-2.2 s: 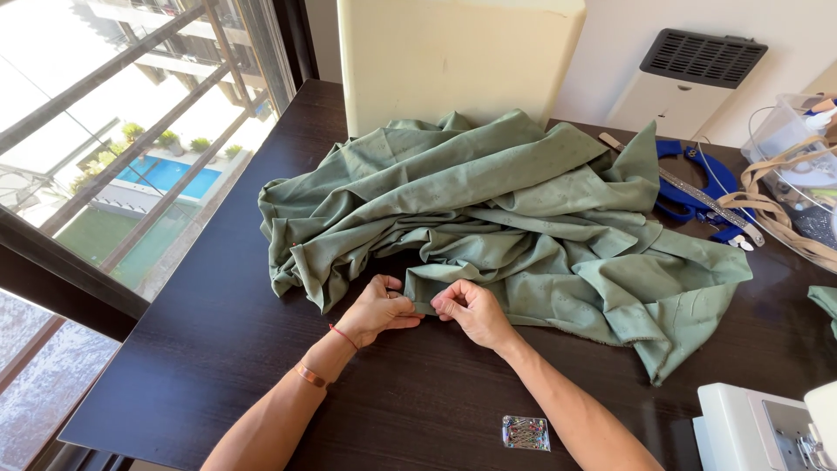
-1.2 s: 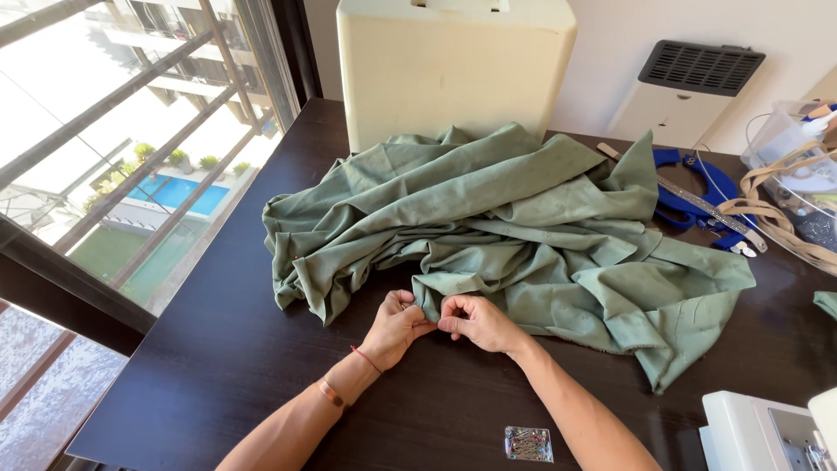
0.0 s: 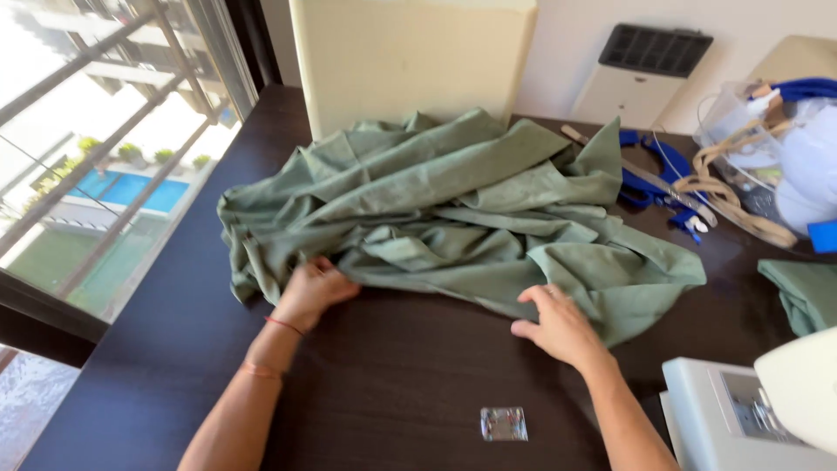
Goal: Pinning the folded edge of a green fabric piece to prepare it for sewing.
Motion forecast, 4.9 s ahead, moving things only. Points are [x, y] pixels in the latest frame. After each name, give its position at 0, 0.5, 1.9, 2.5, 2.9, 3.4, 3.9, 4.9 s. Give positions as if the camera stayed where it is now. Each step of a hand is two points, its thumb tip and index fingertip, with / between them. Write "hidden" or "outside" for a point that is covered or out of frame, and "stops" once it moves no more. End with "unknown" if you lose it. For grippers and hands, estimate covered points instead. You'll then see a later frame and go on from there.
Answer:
large green fabric piece: [445, 217] [418, 217] [413, 228] [414, 228] stops
left hand: [340, 277]/[336, 273] [250, 277]/[235, 271] [354, 319]/[354, 322] [353, 317]/[351, 322] [354, 316]/[349, 325] [355, 315]/[349, 320] [356, 320]/[352, 316] [352, 306]/[340, 307]
right hand: [514, 329]/[522, 302] [630, 306]/[617, 288] [503, 347]/[505, 342] [496, 351]/[493, 336] [497, 354]/[494, 339] [495, 341]/[497, 340] [494, 344]/[493, 334] [511, 328]/[517, 332]

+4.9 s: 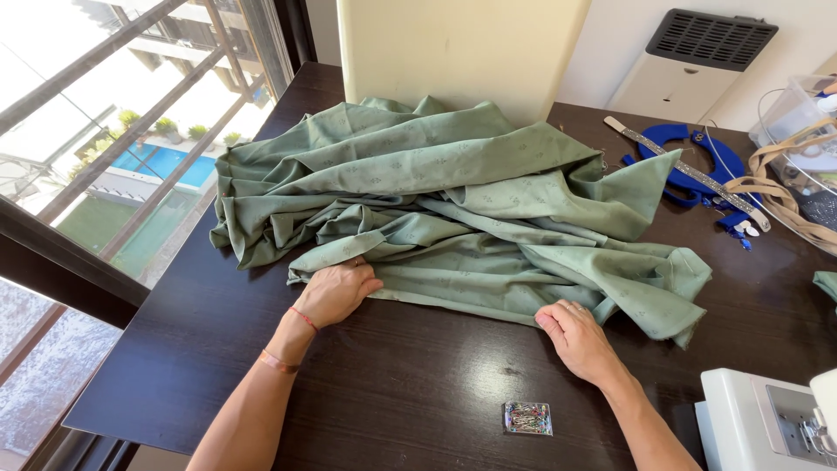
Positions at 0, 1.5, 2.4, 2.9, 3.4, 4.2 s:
small clear box of pins: [527, 419] [527, 419] [527, 419] [527, 419] [527, 419] [499, 387]
left hand: [379, 284]/[367, 284] [381, 302]/[363, 303] [355, 292]/[338, 294] [499, 359]/[503, 325] [504, 367]/[492, 321] [504, 332]/[493, 290]
right hand: [538, 318]/[544, 323] [529, 325]/[537, 335] [503, 324]/[521, 331] [501, 322]/[524, 333] [516, 389]/[526, 393] [508, 378]/[514, 383]

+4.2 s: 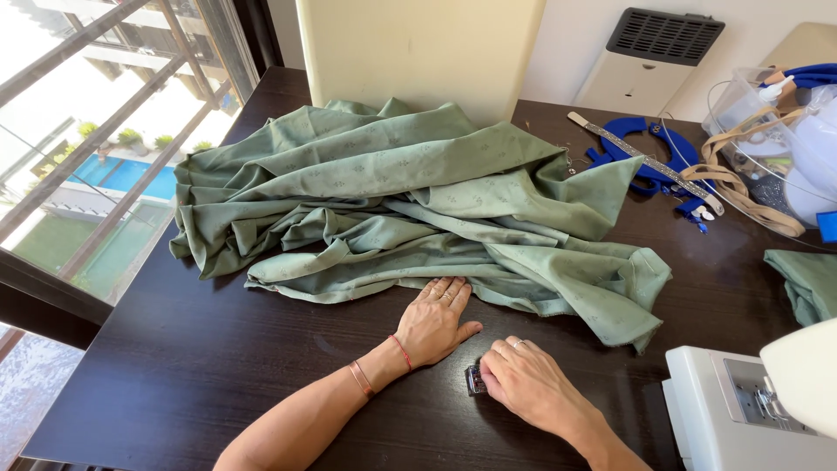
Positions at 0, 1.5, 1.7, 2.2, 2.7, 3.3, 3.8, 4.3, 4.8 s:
large green fabric piece: [413, 211] [417, 210] [418, 208] [418, 210] [416, 210] [418, 209] [412, 202] [396, 188] [397, 199]
left hand: [482, 325]/[469, 285] [489, 347]/[482, 306] [489, 345]/[482, 305] [487, 349]/[461, 307] [488, 356]/[464, 315] [484, 359]/[451, 316] [450, 337]/[429, 283] [413, 249]/[404, 238] [370, 233]/[370, 235]
right hand: [487, 370]/[494, 374] [488, 296]/[490, 305] [490, 298]/[493, 305] [483, 299]/[487, 308] [480, 300]/[484, 308] [469, 303]/[470, 306] [545, 318]/[542, 274] [592, 212]/[588, 207] [528, 307]/[554, 320]

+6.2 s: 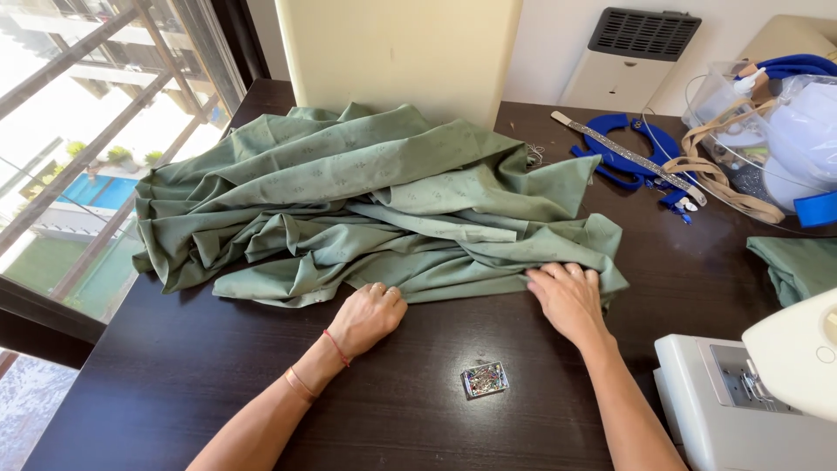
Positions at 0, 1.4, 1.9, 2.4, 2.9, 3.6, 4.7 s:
left hand: [398, 306]/[392, 312] [392, 311]/[386, 316] [385, 299]/[380, 304] [383, 297]/[378, 303] [385, 307]/[382, 310] [369, 302]/[367, 306] [495, 319]/[496, 313]
right hand: [529, 286]/[530, 276] [520, 307]/[520, 305] [519, 309]/[520, 306] [521, 302]/[521, 301] [528, 310]/[526, 306] [511, 311]/[512, 306] [513, 306]/[514, 302]

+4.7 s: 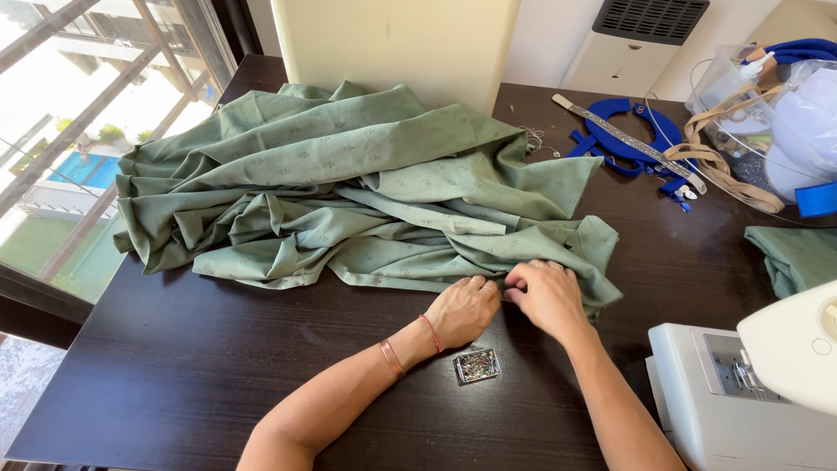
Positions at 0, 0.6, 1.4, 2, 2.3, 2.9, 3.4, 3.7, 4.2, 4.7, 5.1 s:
left hand: [490, 306]/[492, 300] [488, 306]/[492, 297] [488, 305]/[491, 298] [490, 303]/[493, 297] [489, 307]/[491, 301] [488, 302]/[491, 300] [486, 303]/[488, 302] [482, 305]/[482, 304] [483, 307]/[489, 299] [481, 303]/[469, 303] [474, 276]/[465, 271]
right hand: [509, 293]/[510, 289] [474, 367]/[487, 368] [475, 371]/[485, 367] [491, 357]/[498, 363] [497, 343]/[484, 335] [506, 287]/[509, 280] [512, 298]/[515, 294] [502, 298]/[504, 295] [503, 296]/[506, 294] [499, 306]/[508, 275] [565, 286]/[551, 275]

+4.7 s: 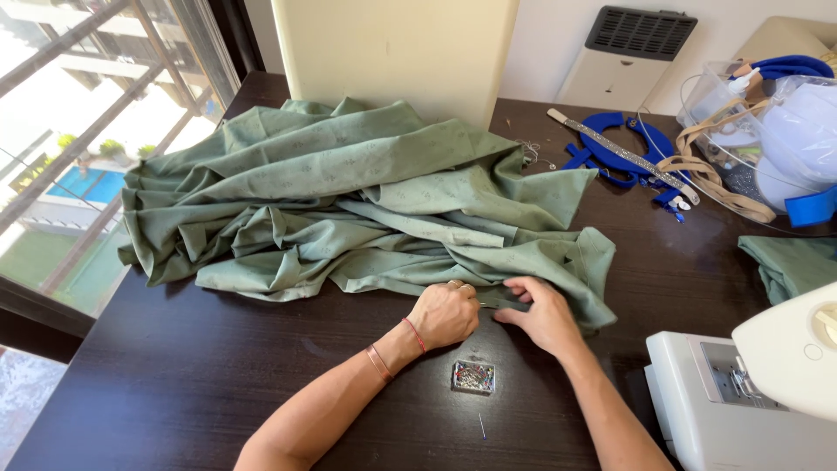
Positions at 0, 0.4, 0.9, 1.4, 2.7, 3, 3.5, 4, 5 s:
left hand: [479, 314]/[467, 314] [471, 287]/[463, 282] [471, 289]/[471, 284] [349, 213]/[354, 192] [399, 299]/[400, 282] [384, 298]/[380, 286] [375, 294]/[369, 293] [371, 291]/[364, 291] [368, 288]/[356, 290]
right hand: [497, 316]/[505, 285] [562, 296]/[548, 286] [495, 301]/[498, 295] [547, 304]/[546, 294] [528, 318]/[525, 311] [520, 311]/[519, 310] [523, 313]/[523, 307] [512, 314]/[515, 308] [516, 296]/[528, 308]

